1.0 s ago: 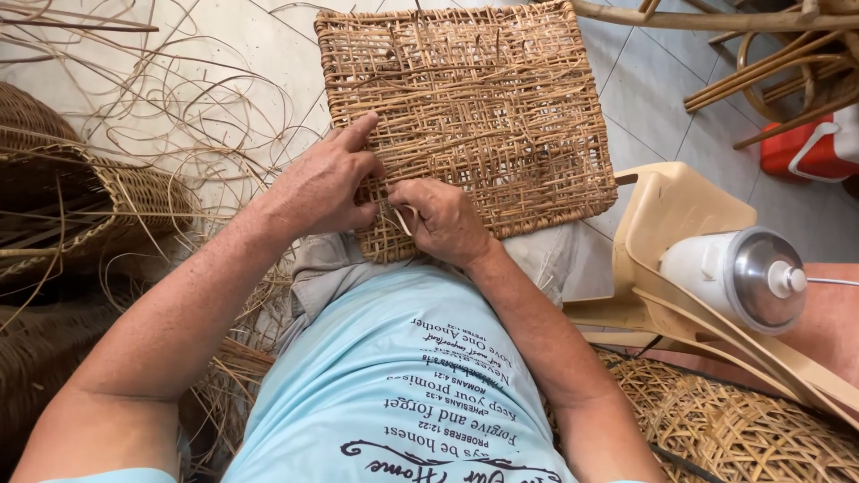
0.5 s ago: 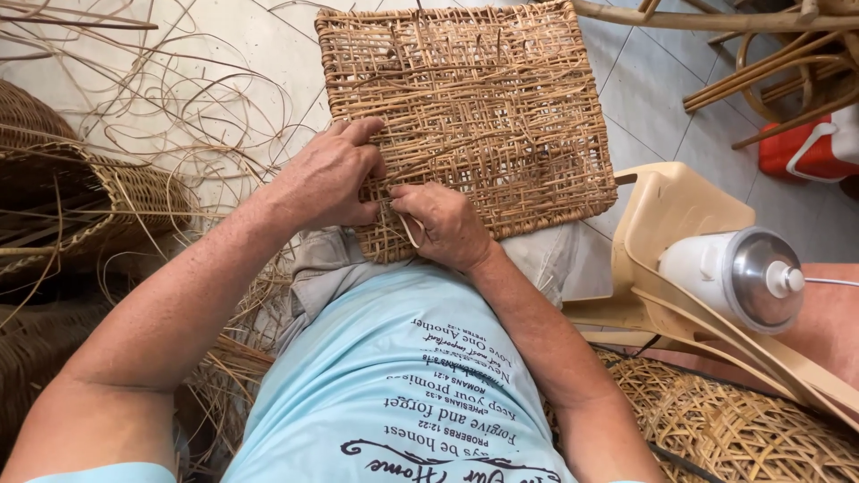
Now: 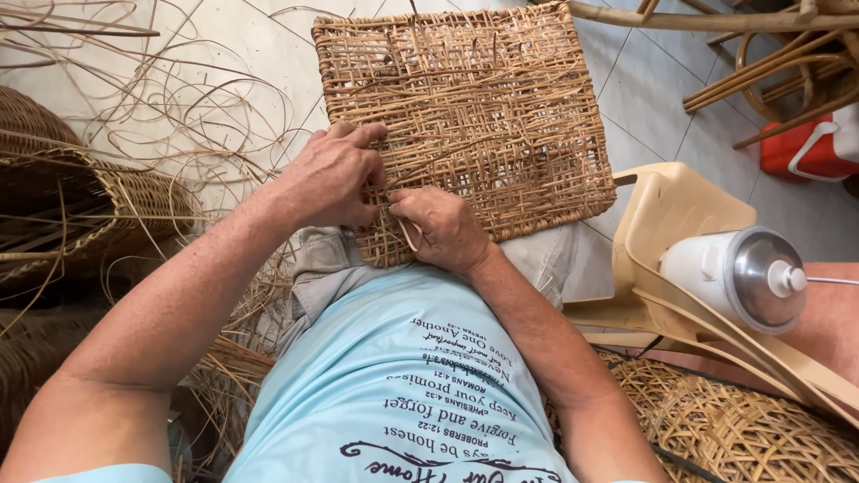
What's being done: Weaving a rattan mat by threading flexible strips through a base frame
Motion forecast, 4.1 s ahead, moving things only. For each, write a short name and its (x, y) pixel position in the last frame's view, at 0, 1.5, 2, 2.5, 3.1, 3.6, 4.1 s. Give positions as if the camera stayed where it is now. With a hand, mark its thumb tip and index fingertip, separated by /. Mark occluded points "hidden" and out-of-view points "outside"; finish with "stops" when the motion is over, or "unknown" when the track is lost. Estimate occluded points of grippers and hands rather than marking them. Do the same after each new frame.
thin flexible rattan strip: (404, 229) (402, 219) (409, 222) (410, 219) (396, 178) (362, 101) (369, 84)
left hand: (367, 211)/(374, 188) (361, 212)/(373, 188) (363, 211)/(380, 183) (365, 211)/(374, 171) (366, 157)/(359, 155) (321, 16)/(319, 27) (369, 97)/(369, 92)
right hand: (402, 214)/(391, 213) (401, 214)/(391, 216) (399, 209)/(392, 212) (397, 202)/(388, 203) (390, 190)/(387, 191) (394, 194)/(391, 188) (398, 216)/(393, 202)

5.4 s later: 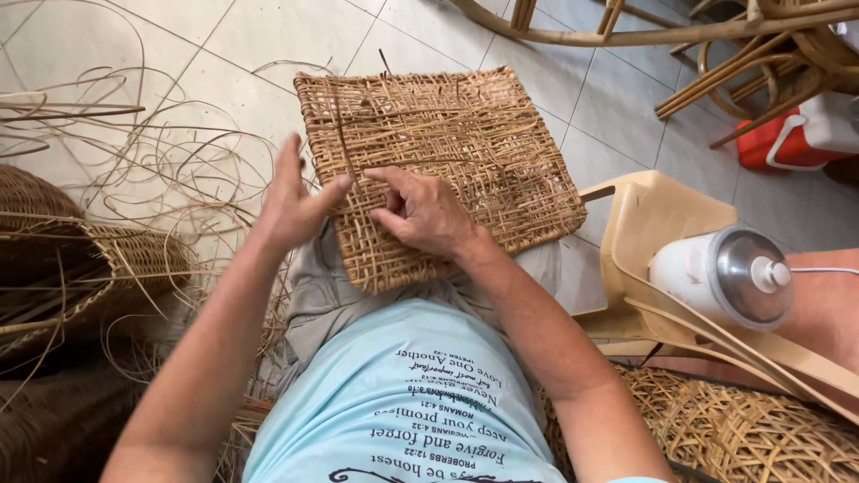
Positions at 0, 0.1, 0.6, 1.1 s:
rectangular woven rattan mat: (439, 172) (438, 168) (433, 168) (447, 200)
left hand: (354, 183)/(302, 131) (349, 209)/(322, 153) (358, 226)/(326, 169) (359, 230)/(325, 169)
right hand: (378, 210)/(369, 178) (382, 215)/(377, 163) (547, 155)/(556, 150) (562, 208)/(567, 203)

